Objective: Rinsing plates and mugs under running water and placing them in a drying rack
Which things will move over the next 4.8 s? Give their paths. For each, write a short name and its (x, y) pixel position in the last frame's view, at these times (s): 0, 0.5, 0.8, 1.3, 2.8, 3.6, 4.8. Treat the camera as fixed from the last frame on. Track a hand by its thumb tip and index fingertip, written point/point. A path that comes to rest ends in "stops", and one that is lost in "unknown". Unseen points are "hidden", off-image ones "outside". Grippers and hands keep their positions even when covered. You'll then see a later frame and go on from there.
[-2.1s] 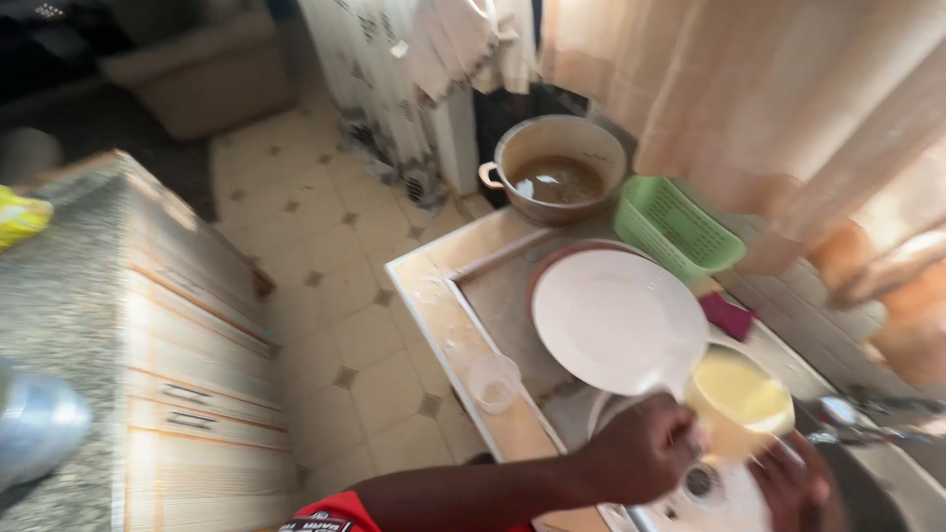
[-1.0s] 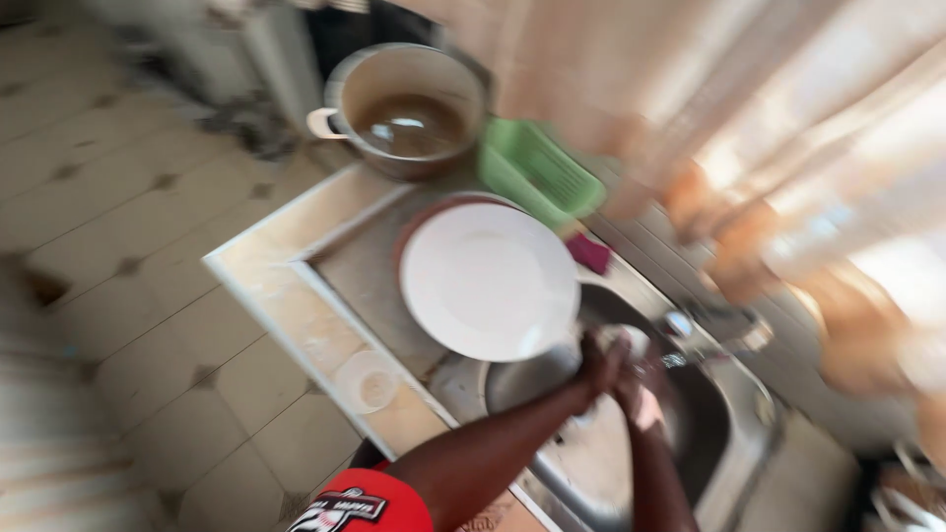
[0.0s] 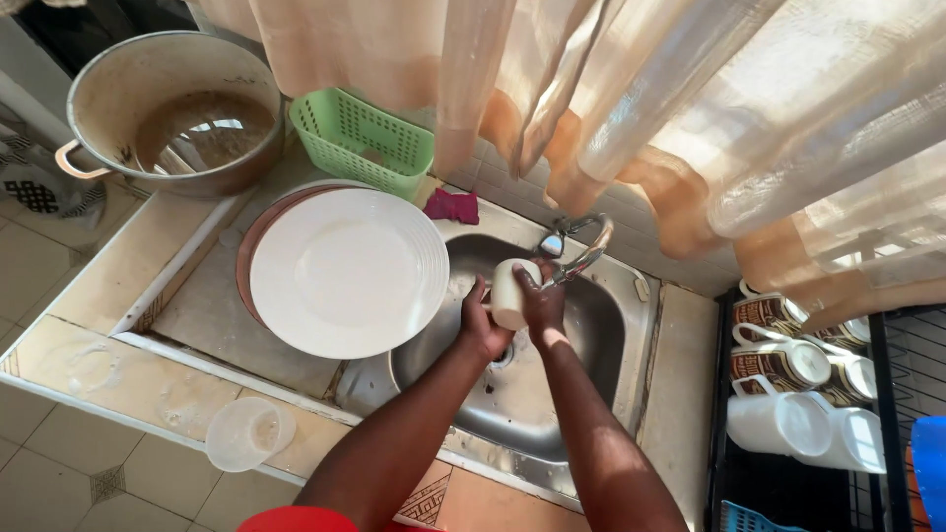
cream mug: (513, 293) (507, 300) (520, 301) (513, 306) (519, 317) (530, 307) (503, 318)
left hand: (480, 281)/(508, 284) (472, 278)/(504, 287) (489, 272)/(517, 286) (493, 278)/(501, 280) (508, 281)/(513, 287) (519, 273)/(521, 284) (479, 281)/(483, 296)
right hand: (511, 265)/(526, 263) (523, 291)/(529, 289) (502, 322)/(518, 312) (498, 340)/(496, 324) (516, 332)/(507, 335) (520, 301)/(512, 304) (501, 315)/(516, 320)

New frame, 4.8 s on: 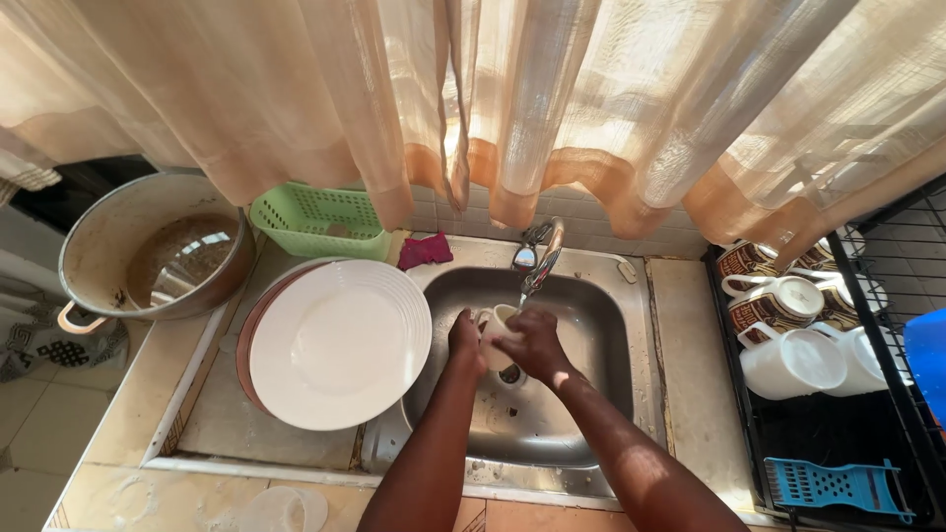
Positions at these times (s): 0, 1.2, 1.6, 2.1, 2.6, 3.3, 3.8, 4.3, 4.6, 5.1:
cream mug: (500, 337) (492, 325) (506, 321) (516, 315) (626, 383) (844, 439) (839, 414) (836, 408) stops
left hand: (469, 308)/(478, 322) (478, 291)/(489, 295) (494, 288)/(487, 301) (504, 288)/(491, 302) (493, 304)/(507, 314) (518, 323)/(521, 324) stops
right hand: (493, 335)/(510, 335) (511, 296)/(511, 287) (528, 285)/(523, 306) (505, 337)/(520, 293) (629, 388)/(672, 368) (842, 439)/(944, 468) (828, 425)/(878, 419) (828, 415)/(908, 407) (842, 411)/(924, 412) (842, 410)/(916, 410)

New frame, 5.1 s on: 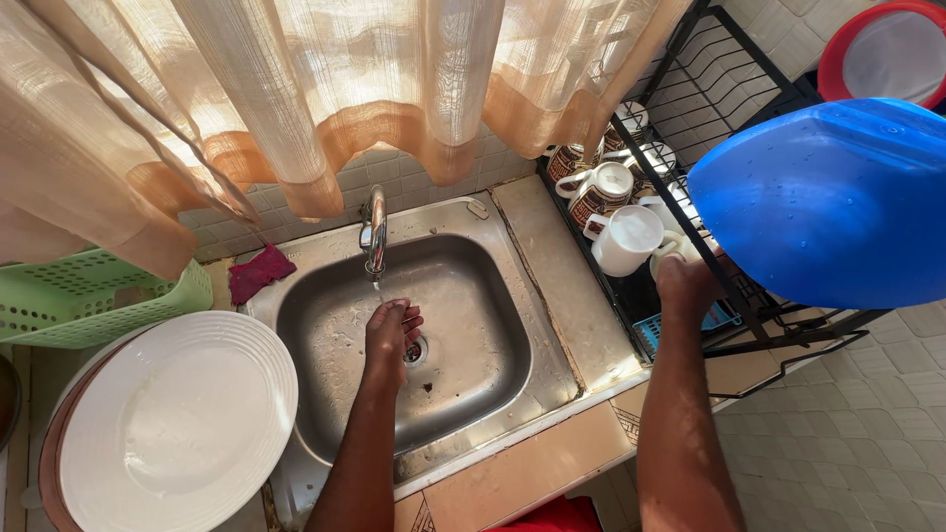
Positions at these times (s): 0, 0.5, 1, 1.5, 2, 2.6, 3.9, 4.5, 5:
clear plastic cup: hidden hidden outside outside (384, 298) (389, 299) (386, 304) (382, 301) (376, 300)
left hand: (401, 304)/(406, 303) (401, 308)/(394, 300) (385, 336)/(374, 319) (362, 385)/(366, 373) (350, 360)/(362, 358) (319, 343)/(342, 341) (322, 336)/(344, 330) (384, 323)/(363, 299) (389, 328)/(356, 298)
right hand: (680, 260)/(726, 238) (664, 263)/(709, 234) (411, 353)/(402, 347) outside (409, 325)/(394, 323) (394, 313)/(386, 309) (397, 315)/(391, 325) (369, 276)/(382, 278) (370, 267)/(360, 292)

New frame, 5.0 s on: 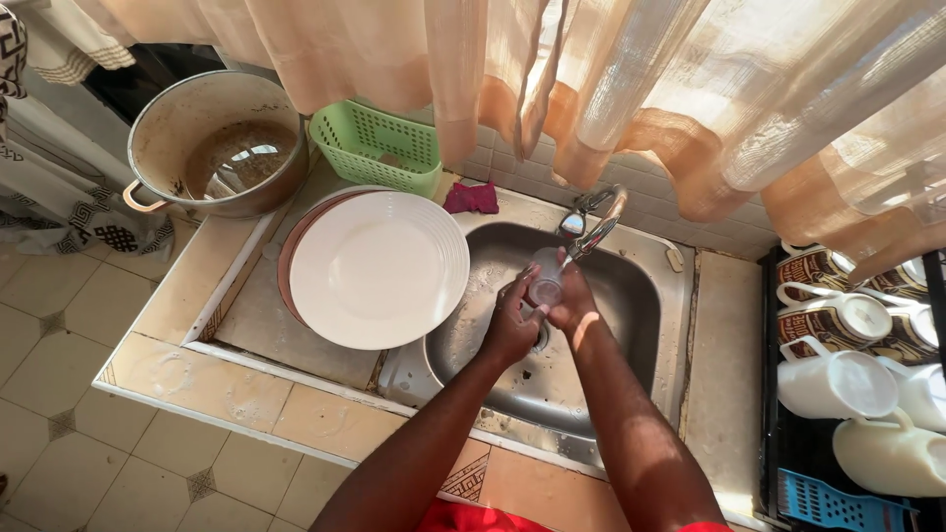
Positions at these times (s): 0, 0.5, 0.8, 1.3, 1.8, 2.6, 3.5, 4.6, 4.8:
clear plastic cup: (545, 279) (550, 280) (553, 275) (537, 290) (539, 289) (554, 293) (542, 287) (836, 451) (826, 445)
left hand: (545, 308)/(537, 268) (538, 305)/(532, 270) (534, 295)/(534, 270) (518, 282)/(528, 267) (508, 275)/(521, 274) (483, 270)/(517, 268) (516, 275)/(525, 286) (518, 306)/(521, 311) (519, 309)/(521, 312)
right hand: (556, 251)/(535, 266) (562, 264)/(541, 266) (572, 259)/(548, 262) (555, 266)/(545, 254) (537, 302)/(550, 297) (553, 301)/(569, 300) (548, 306)/(560, 273) (815, 455)/(869, 427) (813, 460)/(860, 426)

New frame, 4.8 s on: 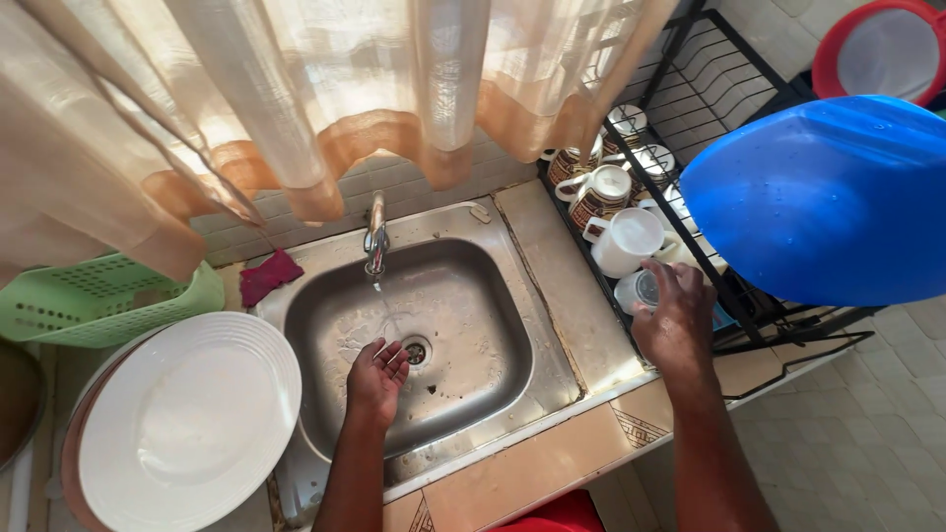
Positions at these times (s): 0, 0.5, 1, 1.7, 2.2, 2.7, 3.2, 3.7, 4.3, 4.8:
large white plate: (191, 420) (191, 420) (191, 420) (198, 427) (180, 435) (377, 376) (452, 354) (455, 320) (429, 326) (390, 346)
left hand: (377, 343)/(383, 343) (361, 349)/(366, 348) (312, 396)/(324, 382) (304, 394)/(292, 369) (246, 408)/(255, 392) (300, 351)/(313, 354) (355, 347)/(354, 364) (332, 340)/(357, 336) (306, 353)/(328, 330) (284, 362)/(303, 335)
right hand: (636, 310)/(644, 266) (552, 319)/(544, 291) (301, 389)/(311, 354) (281, 398)/(293, 376) (263, 407)/(264, 399) (457, 367)/(446, 356) (520, 363)/(510, 355) (520, 346)/(517, 340) (489, 354)/(481, 345) (463, 366)/(451, 365)

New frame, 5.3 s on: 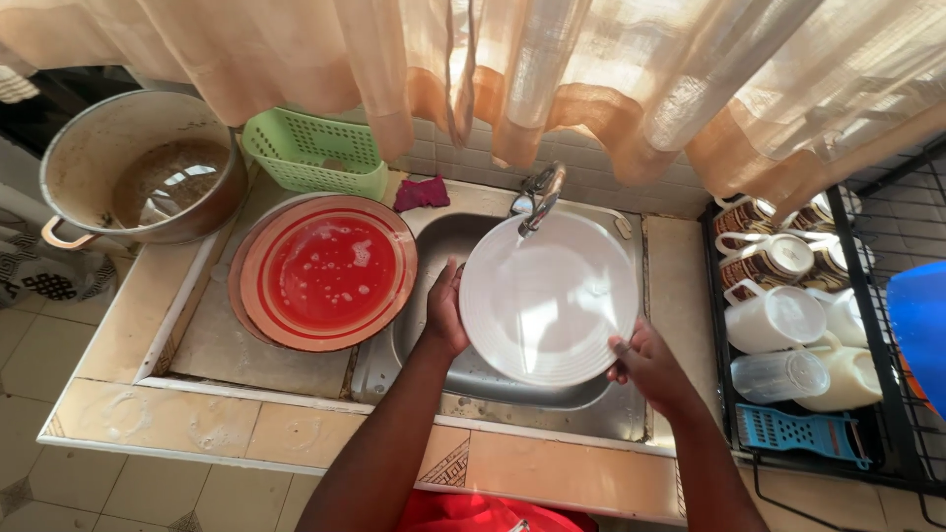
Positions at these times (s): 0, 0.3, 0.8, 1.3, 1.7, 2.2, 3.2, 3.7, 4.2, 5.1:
large white plate: (548, 299) (562, 280) (545, 272) (531, 280) (534, 282) (534, 286) (551, 294) (546, 295) (547, 295) (537, 281)
left hand: (452, 264)/(483, 256) (472, 262)/(490, 248) (482, 270)/(492, 242) (500, 278)/(488, 258) (477, 272)/(483, 267) (469, 272)/(489, 271) (478, 275)/(507, 272) (477, 278)/(504, 277) (473, 280)/(499, 273) (463, 279)/(495, 274)
right hand: (613, 341)/(612, 337) (625, 327)/(628, 324) (601, 314)/(598, 312) (572, 295)/(594, 270) (487, 288)/(507, 251) (491, 278)/(508, 241) (493, 263)/(510, 221) (488, 267)/(519, 235) (479, 263)/(521, 243) (498, 387)/(508, 341)

